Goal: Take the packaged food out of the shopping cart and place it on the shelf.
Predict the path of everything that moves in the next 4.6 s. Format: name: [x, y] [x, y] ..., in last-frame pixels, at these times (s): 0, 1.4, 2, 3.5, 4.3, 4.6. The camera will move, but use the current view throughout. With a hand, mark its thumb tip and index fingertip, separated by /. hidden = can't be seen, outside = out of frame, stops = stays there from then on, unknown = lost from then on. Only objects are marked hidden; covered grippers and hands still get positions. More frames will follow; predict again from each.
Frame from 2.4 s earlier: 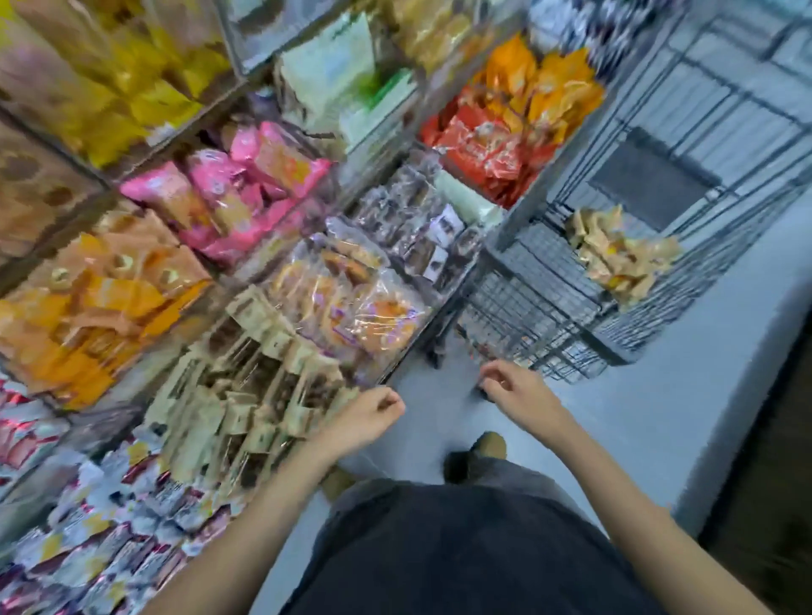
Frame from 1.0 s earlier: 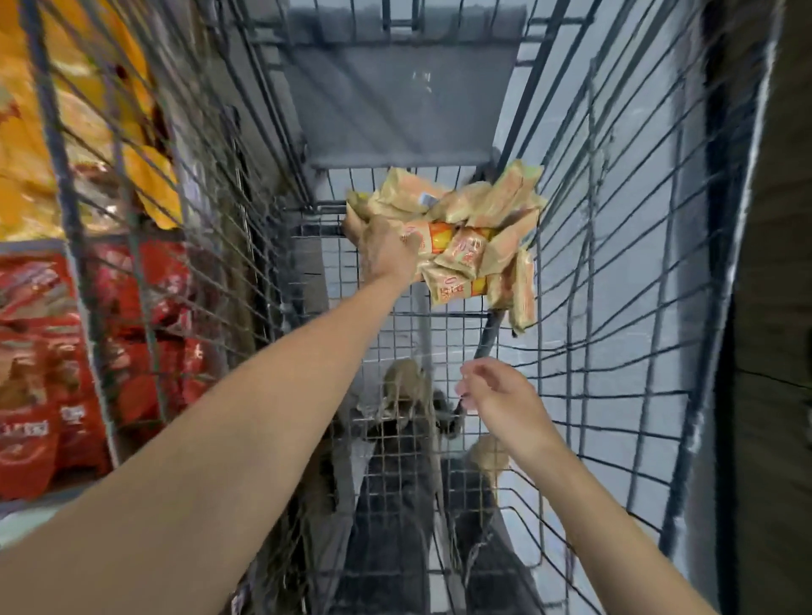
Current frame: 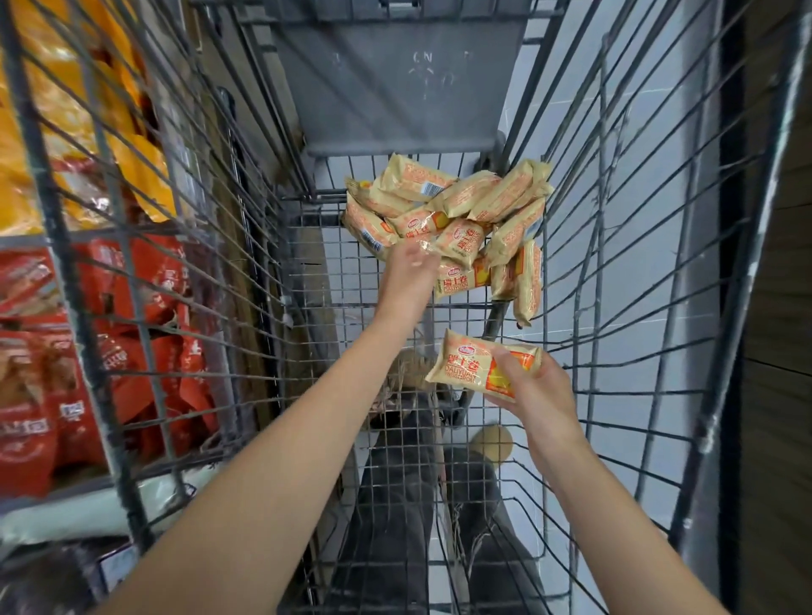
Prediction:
beige and orange snack packet: [482, 366] [492, 374] [490, 388] hidden hidden hidden
beige and orange snack packet: [459, 275] [456, 280] [442, 280] hidden hidden hidden
left hand: [436, 253]/[422, 243] [443, 288]/[433, 280] [432, 283]/[418, 276] unknown
right hand: [498, 345]/[497, 346] [485, 358]/[498, 354] [483, 370]/[496, 368] unknown

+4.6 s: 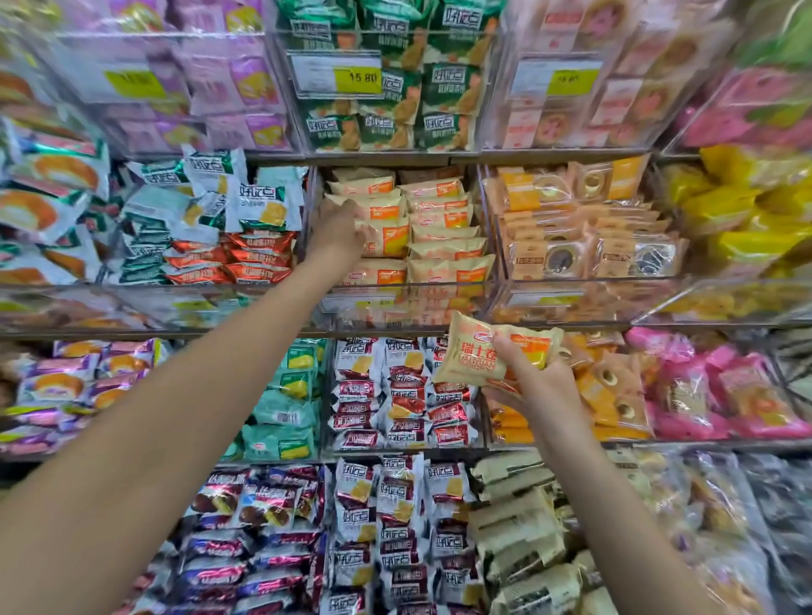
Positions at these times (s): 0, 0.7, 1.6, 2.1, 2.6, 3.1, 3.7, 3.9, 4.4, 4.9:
beige and orange snack packet: [497, 354] [498, 359] [477, 318] [422, 244] [366, 264] [378, 266] [387, 263] [389, 275] hidden hidden
left hand: [364, 228]/[359, 220] [391, 268]/[392, 242] [478, 324]/[454, 319] [413, 255]/[400, 244] [356, 275]/[345, 252] [372, 277]/[368, 254] [396, 262]/[377, 236] [507, 309]/[509, 311] outside outside
right hand: [495, 335]/[495, 343] [485, 340]/[494, 340] [472, 303]/[480, 284] [453, 213]/[436, 227] [490, 274]/[497, 252] [490, 275]/[496, 249] [496, 281]/[505, 246] [586, 345]/[581, 326] outside outside

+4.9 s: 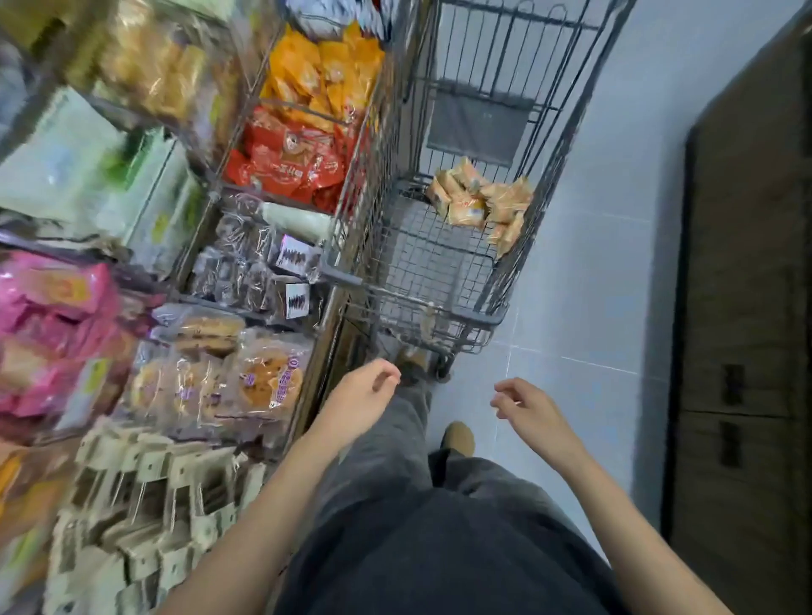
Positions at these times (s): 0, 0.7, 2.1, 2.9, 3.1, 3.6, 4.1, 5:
beige and orange snack packet: hidden [502, 183] [482, 225] [475, 241] [473, 235] [467, 228] [474, 243] [463, 250]
beige and orange snack packet: hidden [500, 235] [500, 235] [482, 223] [459, 213] [464, 230] [476, 255] [464, 260]
beige and orange snack packet: [509, 235] [509, 235] [509, 235] [509, 235] [509, 235] [509, 235] [509, 235] [462, 218]
left hand: [395, 377]/[402, 380] [433, 208]/[433, 215] [463, 210]/[477, 201] [480, 223]/[478, 217] [454, 210]/[456, 204] [454, 221]/[464, 216] [475, 214]/[481, 213] [454, 216]/[463, 218]
right hand: [497, 400]/[490, 396] [462, 235]/[455, 235] [483, 229]/[491, 228] [477, 248]/[479, 247] [475, 248]/[479, 243] [475, 230]/[478, 228] [484, 237]/[491, 247] [470, 241]/[480, 252]

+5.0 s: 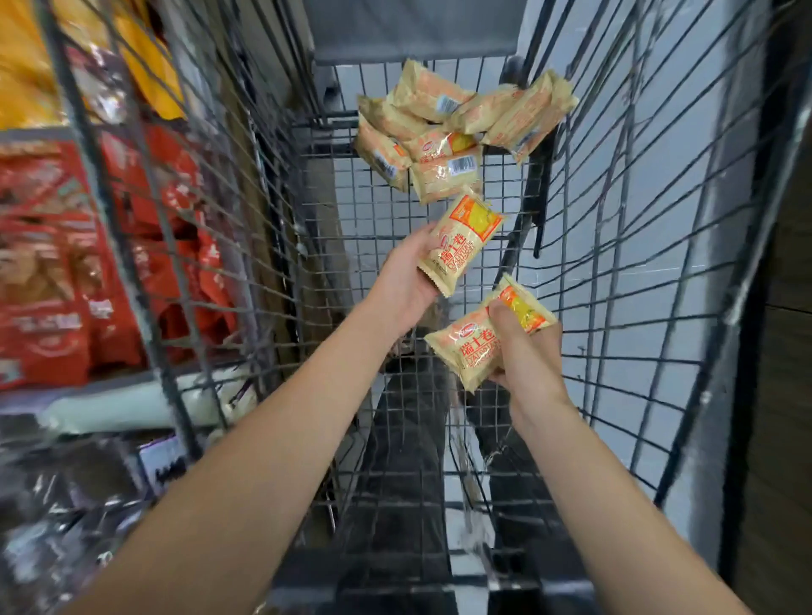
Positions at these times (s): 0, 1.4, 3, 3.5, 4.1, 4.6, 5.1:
beige and orange snack packet: [492, 345] outside outside outside outside hidden hidden
beige and orange snack packet: [488, 330] hidden outside outside hidden hidden hidden
beige and orange snack packet: [459, 240] outside outside hidden hidden hidden hidden
left hand: [443, 245]/[456, 226] outside outside unknown

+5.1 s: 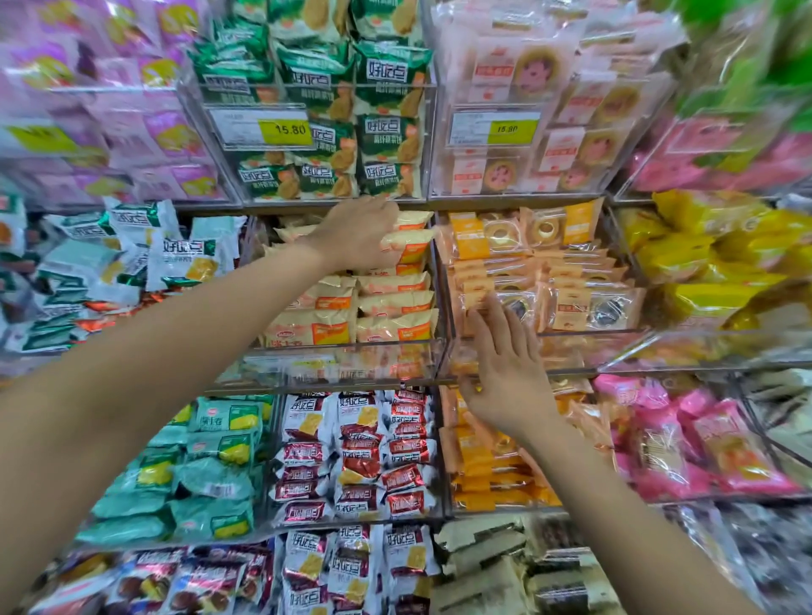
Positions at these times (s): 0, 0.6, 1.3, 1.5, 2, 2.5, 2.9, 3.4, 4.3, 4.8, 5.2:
left hand: [400, 249]/[387, 228] [373, 239]/[407, 210] [385, 237]/[401, 219] [398, 236]/[405, 223] [693, 600]/outside outside outside outside outside outside outside
right hand: [461, 376]/[474, 319] [464, 378]/[474, 317] [461, 371]/[472, 308] [460, 371]/[471, 307] outside/[753, 591] outside outside outside outside outside outside

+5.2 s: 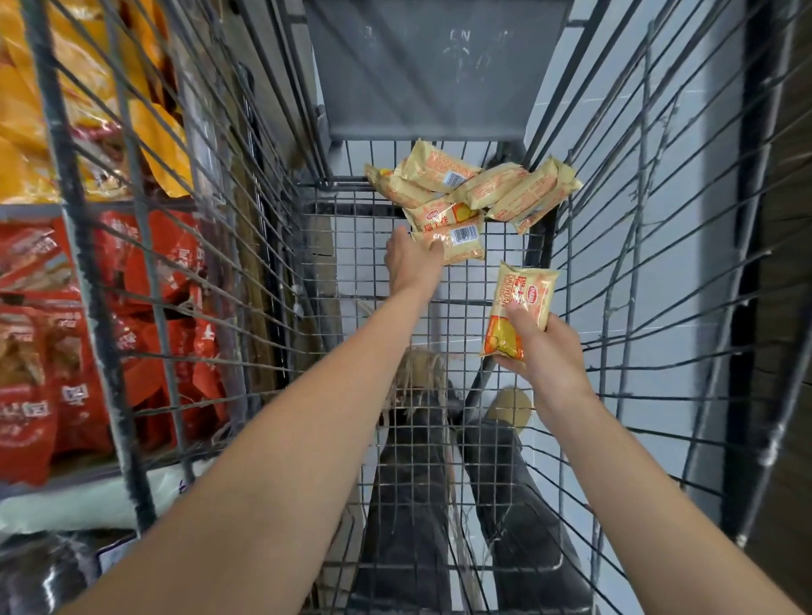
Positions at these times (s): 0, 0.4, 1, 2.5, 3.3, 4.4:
beige and orange snack packet: [519, 312] [515, 327] [525, 337] [508, 369] [491, 389] hidden
beige and orange snack packet: [453, 240] [455, 243] [494, 352] [504, 337] [495, 349] hidden
beige and orange snack packet: [440, 213] [440, 213] [440, 213] [440, 213] [422, 272] hidden
left hand: [437, 242]/[412, 231] [451, 247]/[437, 241] [485, 348]/[473, 320] [427, 239]/[414, 227] [412, 284]/[393, 282] unknown
right hand: [511, 302]/[507, 303] [516, 323]/[510, 315] [511, 350]/[500, 311] [495, 325]/[507, 318] [485, 345]/[496, 341] unknown

